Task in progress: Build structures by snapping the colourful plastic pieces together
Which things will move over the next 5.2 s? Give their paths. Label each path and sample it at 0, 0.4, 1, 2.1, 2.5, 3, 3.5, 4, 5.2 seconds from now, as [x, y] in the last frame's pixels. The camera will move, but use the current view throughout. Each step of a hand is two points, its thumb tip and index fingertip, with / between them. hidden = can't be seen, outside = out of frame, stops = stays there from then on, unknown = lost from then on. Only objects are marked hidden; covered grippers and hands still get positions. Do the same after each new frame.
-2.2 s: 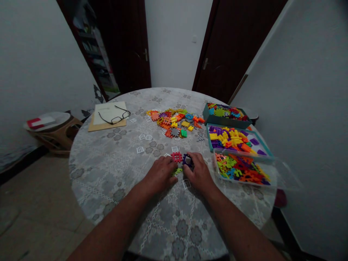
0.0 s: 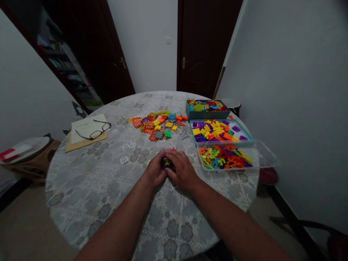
red lattice square piece: [171, 151] [171, 152] [167, 149] [172, 149] [174, 152] [175, 158] [204, 118] hidden hidden
purple square piece: [166, 162] [169, 162] hidden [168, 152] [169, 154] [176, 153] [205, 123] [224, 103] hidden
lime green flat piece: [167, 162] [170, 159] [168, 173] hidden hidden hidden hidden hidden hidden
left hand: [166, 149]/[171, 153] [170, 157]/[173, 151] [168, 155]/[167, 150] [168, 150]/[167, 145] [170, 149]/[171, 147] [172, 151]/[175, 150] [170, 152]/[174, 153] [172, 155]/[174, 156] [131, 119]/[127, 114]
right hand: [167, 169]/[164, 156] [177, 160]/[173, 150] [169, 164]/[167, 151] [223, 146]/[217, 139] [184, 154]/[180, 145] [179, 156]/[177, 152] [203, 120]/[202, 116] [227, 103]/[228, 99] [170, 113]/[173, 112]

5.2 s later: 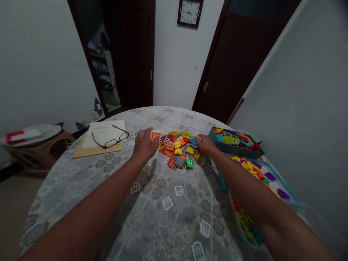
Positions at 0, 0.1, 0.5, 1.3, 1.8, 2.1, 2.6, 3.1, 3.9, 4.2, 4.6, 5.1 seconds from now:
pile of colourful plastic pieces: [177, 148] [176, 147] [179, 149] [176, 174] [176, 190] [176, 187] [175, 188] [175, 187] [173, 187] [173, 190] [175, 191] [170, 193]
orange and grey plastic pieces: hidden hidden hidden [204, 148] [204, 148] [200, 154] [201, 156] [192, 167] hidden hidden hidden hidden
grey toothed square piece: [179, 162] [179, 162] [179, 162] [186, 189] [191, 208] [192, 219] stops
orange lattice square piece: hidden hidden hidden [166, 180] [166, 212] [164, 219] stops
green ribbed block: [189, 164] [189, 164] [189, 164] [198, 180] [206, 193] [207, 194] [207, 194] [207, 194] [211, 200] [212, 202] [216, 207] [216, 207]
left hand: [157, 137]/[153, 130] [156, 134]/[148, 128] [170, 132]/[161, 129] [175, 154]/[168, 150] [172, 166]/[170, 157] [160, 162]/[158, 157] [158, 163]/[157, 160] stops
right hand: [196, 137]/[197, 135] [197, 136]/[198, 134] [189, 131]/[193, 131] [176, 150]/[176, 148] [175, 161]/[173, 165] [197, 144]/[196, 139] [198, 147]/[200, 145] [191, 158]/[193, 163] unknown

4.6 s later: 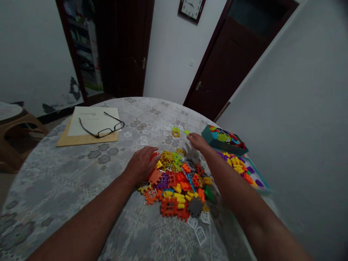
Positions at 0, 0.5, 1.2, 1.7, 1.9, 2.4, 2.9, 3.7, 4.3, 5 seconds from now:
pile of colourful plastic pieces: [175, 183] [171, 184] [176, 187] [171, 186] [171, 185] [177, 186] [185, 185] [184, 178] [180, 177] [180, 177]
lime and yellow flat pieces: [177, 133] [173, 131] [180, 153] [182, 156] [182, 156] [182, 156] [182, 156] hidden hidden hidden
grey toothed square piece: [195, 207] [195, 207] [195, 207] [195, 207] [195, 207] [195, 207] [198, 202] [201, 194] [202, 189] [195, 180]
left hand: [159, 156]/[159, 151] [159, 158]/[158, 152] [160, 158]/[159, 155] [160, 160]/[159, 156] [159, 158]/[158, 153] [162, 156]/[162, 150] [182, 224]/[179, 188] [175, 191]/[173, 174] [184, 179]/[183, 175] [189, 180]/[185, 183]
right hand: [188, 137]/[188, 136] [171, 130]/[175, 128] [179, 150]/[181, 148] [185, 172]/[182, 168] [200, 181]/[196, 178] [210, 188]/[203, 182] [203, 214]/[205, 190] [197, 198]/[194, 178] [203, 187]/[196, 181] [200, 196]/[197, 183]

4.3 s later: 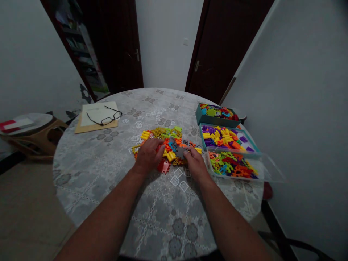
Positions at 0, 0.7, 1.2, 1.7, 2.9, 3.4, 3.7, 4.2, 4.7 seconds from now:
grey toothed square piece: [182, 153] [171, 145] [166, 142] [153, 135] [139, 135] [145, 137] [147, 137] [158, 142] [160, 142]
orange solid square piece: [164, 167] [164, 167] [164, 167] [164, 167] [163, 166] [164, 166] [168, 160] [176, 156] [177, 152]
left hand: [165, 146]/[166, 144] [168, 146]/[166, 149] [163, 142]/[161, 143] [152, 136]/[150, 136] [137, 133]/[136, 136] [145, 135]/[144, 137] [147, 135]/[145, 136] [158, 141]/[155, 140] [162, 143]/[159, 141]
right hand: [184, 152]/[181, 150] [180, 158]/[179, 150] [182, 161]/[180, 157] [186, 162]/[182, 161] [164, 172]/[165, 172] [164, 172]/[165, 172] [170, 166]/[169, 169] [180, 150]/[182, 154] [178, 149]/[180, 147]

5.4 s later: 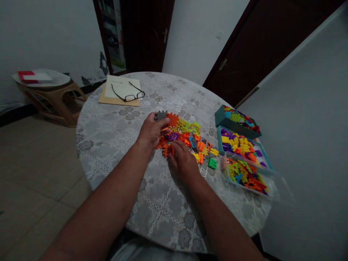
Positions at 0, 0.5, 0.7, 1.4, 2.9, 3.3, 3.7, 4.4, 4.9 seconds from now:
grey toothed square piece: [161, 116] [172, 123] [182, 129] hidden hidden hidden hidden hidden hidden
orange solid square piece: [172, 119] [182, 130] [190, 136] [193, 143] hidden hidden hidden hidden hidden
orange lattice square piece: [167, 149] [184, 145] [195, 140] [197, 145] hidden hidden hidden hidden hidden
orange ribbed block: hidden hidden hidden hidden [198, 145] [198, 145] [200, 145] [221, 145] [257, 148]
left hand: [171, 120]/[164, 116] [181, 127]/[175, 121] [190, 135]/[184, 129] [201, 151]/[197, 144] [191, 147]/[190, 148] [194, 149]/[192, 149] [193, 152]/[193, 151] [193, 162]/[195, 156] [195, 160]/[197, 154]
right hand: [172, 154]/[169, 144] [189, 149]/[188, 151] [198, 143]/[197, 144] [195, 147]/[194, 141] [261, 118]/[257, 119] [227, 152]/[220, 148] [205, 152]/[202, 140] [225, 148]/[224, 142] [254, 151]/[252, 147]

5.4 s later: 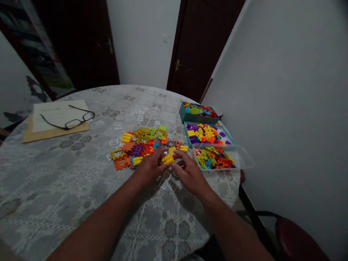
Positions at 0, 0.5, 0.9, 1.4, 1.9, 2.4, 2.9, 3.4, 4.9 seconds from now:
yellow ribbed block: [168, 159] [196, 137] [212, 130] hidden hidden hidden hidden hidden hidden
orange ribbed block: [170, 159] [170, 159] [170, 159] [170, 159] [172, 160] [173, 161] [173, 161] [184, 155] hidden
left hand: [167, 164]/[169, 151] [169, 163]/[170, 154] [166, 163]/[168, 159] [165, 164]/[167, 161] [165, 164]/[168, 158] [173, 164]/[172, 166] [170, 161]/[168, 167] [170, 159]/[166, 167] [144, 147]/[146, 144]
right hand: [174, 164]/[171, 155] [198, 137]/[197, 134] [212, 131]/[210, 128] [174, 163]/[172, 158] [174, 163]/[171, 158] [175, 162]/[172, 159] [175, 160]/[173, 158] [186, 156]/[183, 154] [176, 144]/[174, 142]

